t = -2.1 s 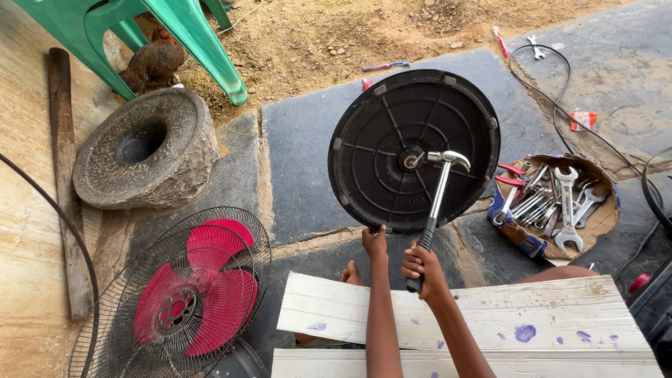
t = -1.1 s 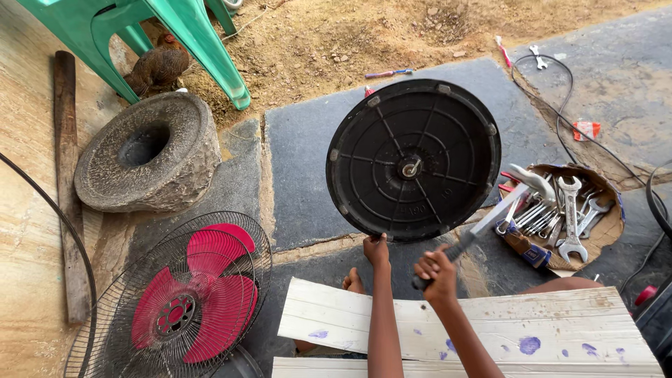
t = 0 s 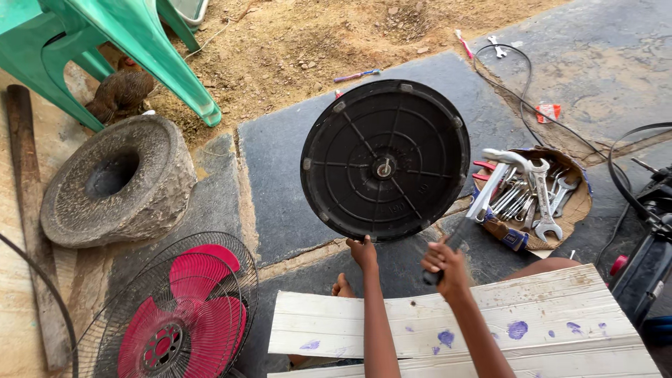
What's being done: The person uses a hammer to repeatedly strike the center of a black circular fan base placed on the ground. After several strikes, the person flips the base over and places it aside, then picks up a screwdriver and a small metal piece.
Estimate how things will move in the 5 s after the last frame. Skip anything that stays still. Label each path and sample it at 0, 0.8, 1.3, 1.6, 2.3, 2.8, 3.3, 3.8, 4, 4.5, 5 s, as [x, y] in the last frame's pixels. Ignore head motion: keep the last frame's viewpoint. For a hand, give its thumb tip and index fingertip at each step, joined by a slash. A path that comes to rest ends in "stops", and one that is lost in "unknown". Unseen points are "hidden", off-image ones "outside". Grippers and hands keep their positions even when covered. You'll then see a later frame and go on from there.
claw hammer with black grip: [472, 214] [413, 219] [427, 219] [437, 225] [440, 223] [443, 225] [431, 224] [412, 223] [433, 210] [454, 209] [447, 216]
round black fan base: [385, 160] [394, 159] [394, 159] [393, 156] [397, 157] [391, 160] [396, 159] [394, 159] [394, 180] stops
black fan pole with red collar: [338, 94] [343, 97] [343, 97] [345, 92] [344, 95] [342, 96] [343, 97] [341, 96] [352, 110] stops
L-shaped metal bolt: [385, 168] [393, 167] [392, 167] [389, 165] [394, 165] [386, 168] [392, 168] [387, 172] [387, 182] stops
left hand: [366, 233]/[352, 235] [369, 232]/[353, 232] [372, 232]/[356, 233] [372, 230]/[359, 232] [372, 230]/[360, 231] [371, 231]/[356, 232] [373, 229]/[360, 231] [374, 232]/[361, 234] [374, 233]/[353, 240] [377, 241]/[361, 250] [377, 242]/[360, 251]
right hand: [431, 245]/[441, 245] [396, 257]/[405, 256] [407, 258]/[413, 256] [421, 268]/[428, 264] [411, 264]/[420, 264] [427, 266]/[432, 264] [426, 271]/[432, 266] [409, 269]/[414, 265] [419, 263]/[425, 259] [430, 258]/[438, 257] [430, 263]/[437, 262]

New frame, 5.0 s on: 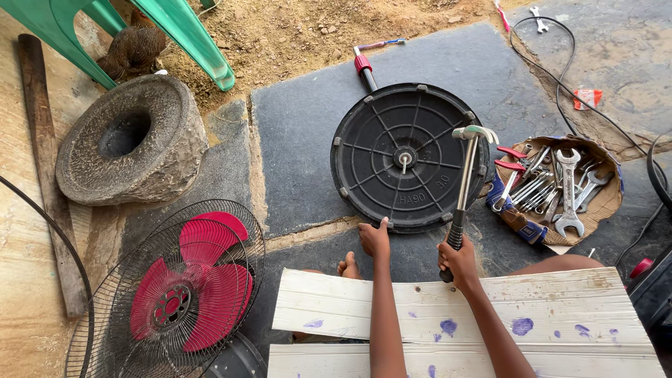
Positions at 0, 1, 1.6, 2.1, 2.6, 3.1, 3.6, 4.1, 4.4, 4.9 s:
claw hammer with black grip: [462, 200] [390, 207] [359, 255] stops
round black fan base: [408, 159] [406, 157] [412, 154] [404, 141] [422, 146] [390, 204] [387, 204] [388, 206] [387, 205] [390, 198]
L-shaped metal bolt: [404, 162] [403, 160] [413, 156] [407, 151] [396, 158] [384, 167] [384, 170] hidden hidden hidden
left hand: [386, 219]/[367, 227] [338, 216]/[336, 219] [362, 164]/[343, 168] [343, 166]/[334, 168] [285, 174]/[295, 171] [270, 185]/[281, 181] [320, 252]/[327, 250] [324, 257]/[332, 257] [324, 259]/[332, 259] [319, 255]/[328, 256]
right hand: [439, 245]/[446, 245] [417, 252]/[420, 244] [405, 224]/[417, 223] [457, 103]/[472, 113] [545, 130]/[515, 135] [510, 200]/[483, 195] [504, 202]/[480, 195] [501, 202]/[478, 195] [499, 198]/[476, 192] [495, 186]/[474, 179]

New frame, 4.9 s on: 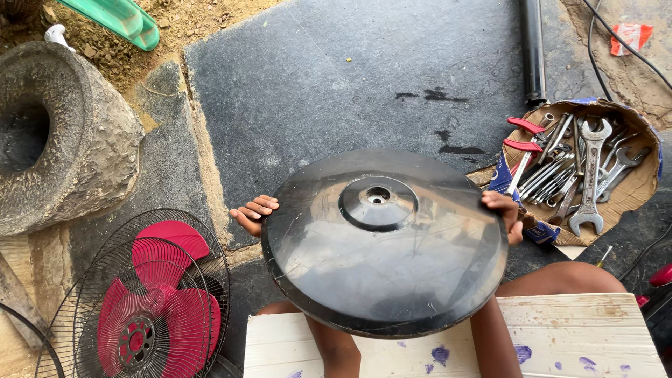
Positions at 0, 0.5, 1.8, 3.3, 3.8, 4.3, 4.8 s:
round black fan base: [384, 242] [381, 222] [392, 226] [385, 128] [377, 96] [371, 117] [371, 117]
left hand: [301, 311]/[313, 303] [273, 271]/[287, 265] [259, 214]/[276, 213] [290, 189]/[280, 189] [291, 190]/[272, 187] [293, 190]/[271, 189] [317, 200]/[301, 198]
right hand: [521, 220]/[492, 207] [503, 194]/[478, 192] [473, 303]/[452, 286] [438, 167]/[421, 154] [432, 133]/[422, 131] [361, 126]/[408, 87] [372, 197]/[391, 162]

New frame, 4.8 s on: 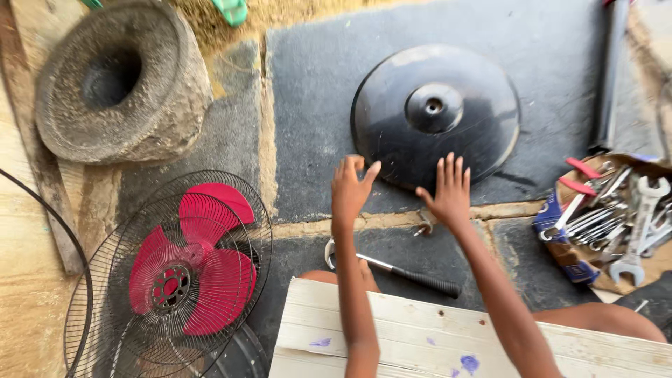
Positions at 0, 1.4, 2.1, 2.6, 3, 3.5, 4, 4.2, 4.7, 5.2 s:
L-shaped metal bolt: [424, 224] [464, 259] outside hidden hidden hidden hidden hidden hidden hidden
white cardboard sheet with purple stains: [462, 349] [462, 349] [462, 349] [462, 349] [462, 349] [427, 359] [430, 358] [435, 354] outside outside
left hand: [378, 174]/[360, 173] [356, 244]/[353, 248] [368, 246]/[360, 253] [374, 259]/[363, 262] [381, 268]/[369, 261] [435, 296]/[430, 277] [435, 352]/[434, 324] [423, 335]/[420, 306] [437, 349]/[433, 323] [428, 351]/[424, 322]
right hand: [418, 189]/[443, 160] [467, 265]/[468, 256] outside outside outside outside outside outside outside outside

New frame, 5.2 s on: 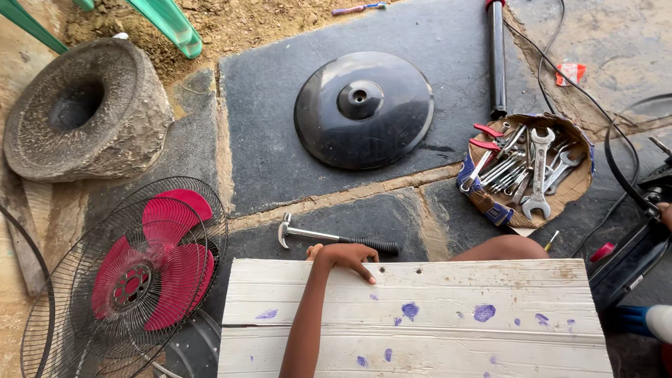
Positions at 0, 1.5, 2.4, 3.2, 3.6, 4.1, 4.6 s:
thin black fan guard ring: [653, 163] [495, 101] stops
small black knob: hidden hidden hidden hidden hidden [659, 191] outside
left hand: [371, 286]/[372, 269] [366, 278]/[367, 257] [367, 279]/[366, 258] [368, 280]/[368, 259] [367, 273]/[367, 256] [369, 264]/[367, 251] [370, 273]/[370, 254]
right hand: [618, 225]/[646, 235] [587, 179]/[607, 174] [642, 206]/[671, 216] [664, 196]/[671, 210] [651, 194]/outside [658, 200]/[666, 193] [664, 214]/outside

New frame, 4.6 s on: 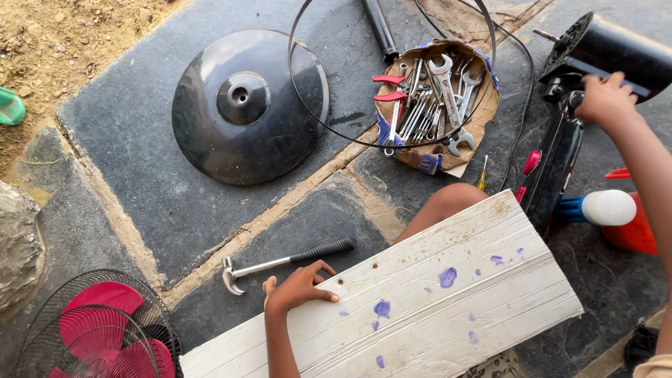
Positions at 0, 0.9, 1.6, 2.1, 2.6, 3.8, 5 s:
small black knob: [575, 102] [568, 100] [564, 104] [566, 106] [568, 105] outside hidden
left hand: [337, 305]/[331, 278] [339, 305]/[333, 274] [340, 307]/[331, 264] [337, 306]/[331, 283] [336, 304]/[328, 286] [336, 300]/[329, 277] [293, 311]/[290, 300]
right hand: [569, 108]/[588, 79] [567, 111]/[574, 93] [561, 102]/[567, 86] [560, 109]/[583, 83] [565, 118]/[560, 94] [662, 124]/outside [536, 241]/[531, 246]

